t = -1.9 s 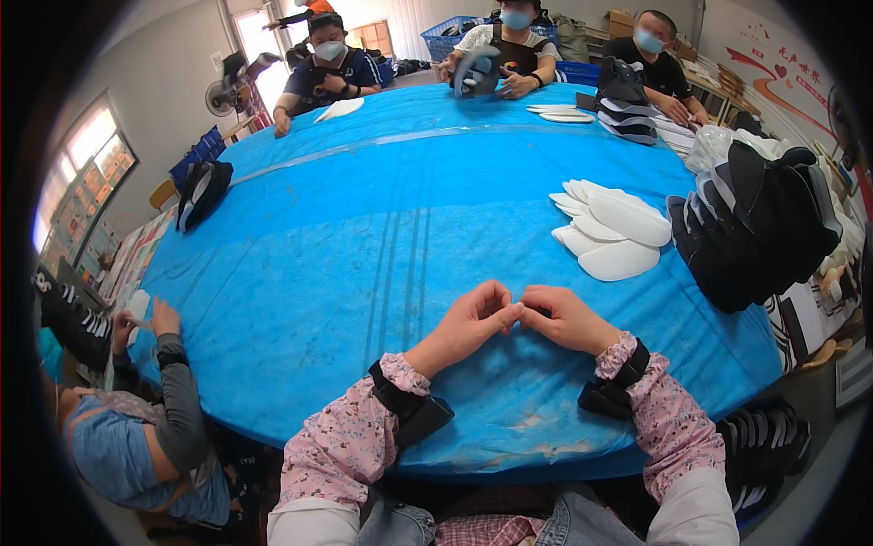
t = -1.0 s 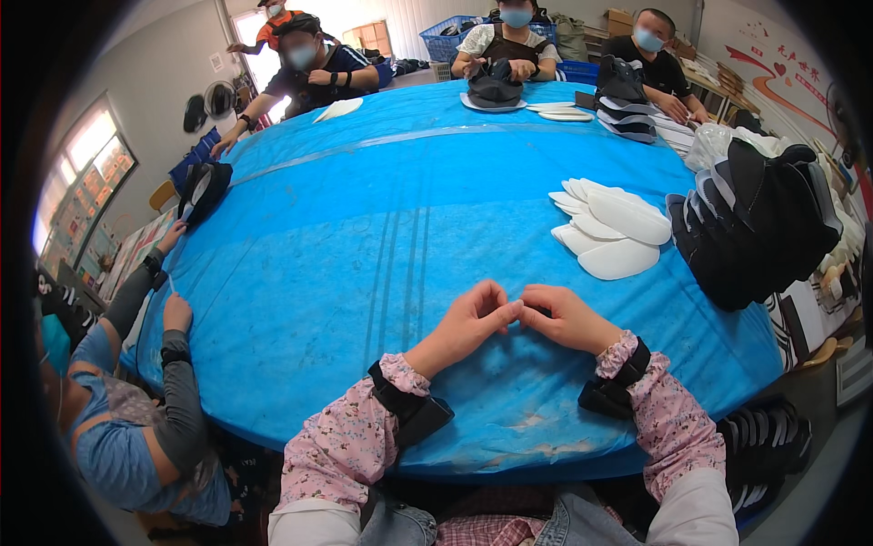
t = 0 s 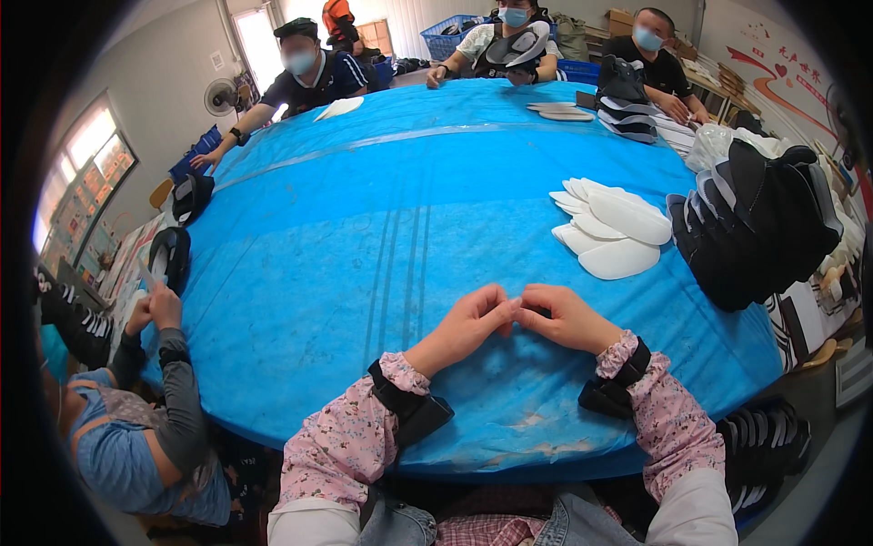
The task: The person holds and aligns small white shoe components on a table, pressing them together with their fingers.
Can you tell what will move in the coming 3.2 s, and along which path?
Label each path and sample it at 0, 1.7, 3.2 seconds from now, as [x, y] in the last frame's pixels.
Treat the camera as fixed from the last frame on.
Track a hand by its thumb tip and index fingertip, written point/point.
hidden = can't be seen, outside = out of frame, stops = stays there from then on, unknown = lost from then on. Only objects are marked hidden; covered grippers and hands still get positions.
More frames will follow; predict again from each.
right hand: [514, 317]/[516, 319] [521, 299]/[517, 320] [519, 304]/[519, 320]

